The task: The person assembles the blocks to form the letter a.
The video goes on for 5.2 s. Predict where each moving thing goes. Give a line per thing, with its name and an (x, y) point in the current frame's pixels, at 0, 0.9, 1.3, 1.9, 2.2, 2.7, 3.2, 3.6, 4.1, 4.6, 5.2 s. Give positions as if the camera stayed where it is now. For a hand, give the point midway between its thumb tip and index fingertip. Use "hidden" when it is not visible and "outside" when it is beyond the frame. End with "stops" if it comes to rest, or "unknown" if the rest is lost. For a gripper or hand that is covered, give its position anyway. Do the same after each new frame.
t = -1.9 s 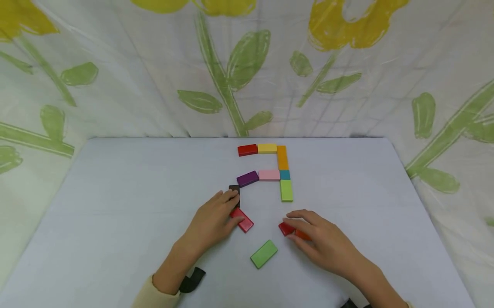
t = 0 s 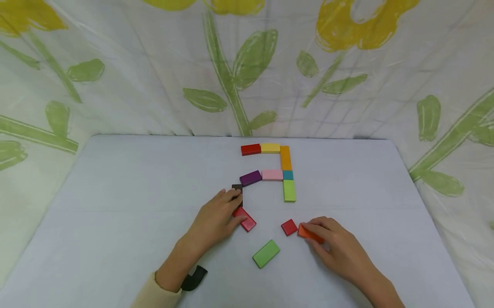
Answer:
dark orange rectangular block: (311, 234) (305, 217) stops
small red square block: (289, 227) (289, 227) (289, 227) (289, 227) (289, 227) (288, 227) (285, 230) (283, 230) (284, 229) (285, 215) (288, 210)
right hand: (303, 235) (298, 219) (298, 220) (298, 220) (295, 220) (286, 229) (282, 236) (280, 236) (279, 232) (283, 218) (283, 212)

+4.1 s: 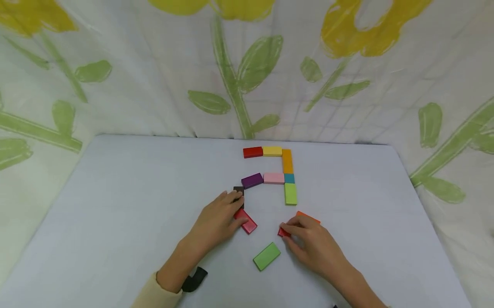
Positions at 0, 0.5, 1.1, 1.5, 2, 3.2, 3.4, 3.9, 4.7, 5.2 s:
small red square block: (285, 232) (286, 218) (289, 213) stops
right hand: (281, 234) (285, 221) (285, 214) (285, 215) (285, 214) (269, 244) (264, 254) (259, 263) (261, 259) (263, 255)

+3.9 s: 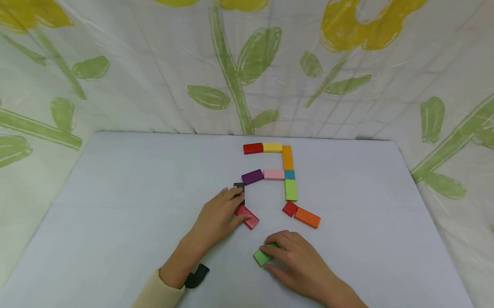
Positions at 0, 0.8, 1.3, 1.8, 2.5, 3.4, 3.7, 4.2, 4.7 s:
green rectangular block: (266, 253) (266, 252) (267, 248) (270, 246) (275, 230) (273, 222) stops
right hand: (259, 259) (261, 255) (263, 252) (270, 248) (275, 233) (273, 223) (274, 222) (275, 221) (277, 215)

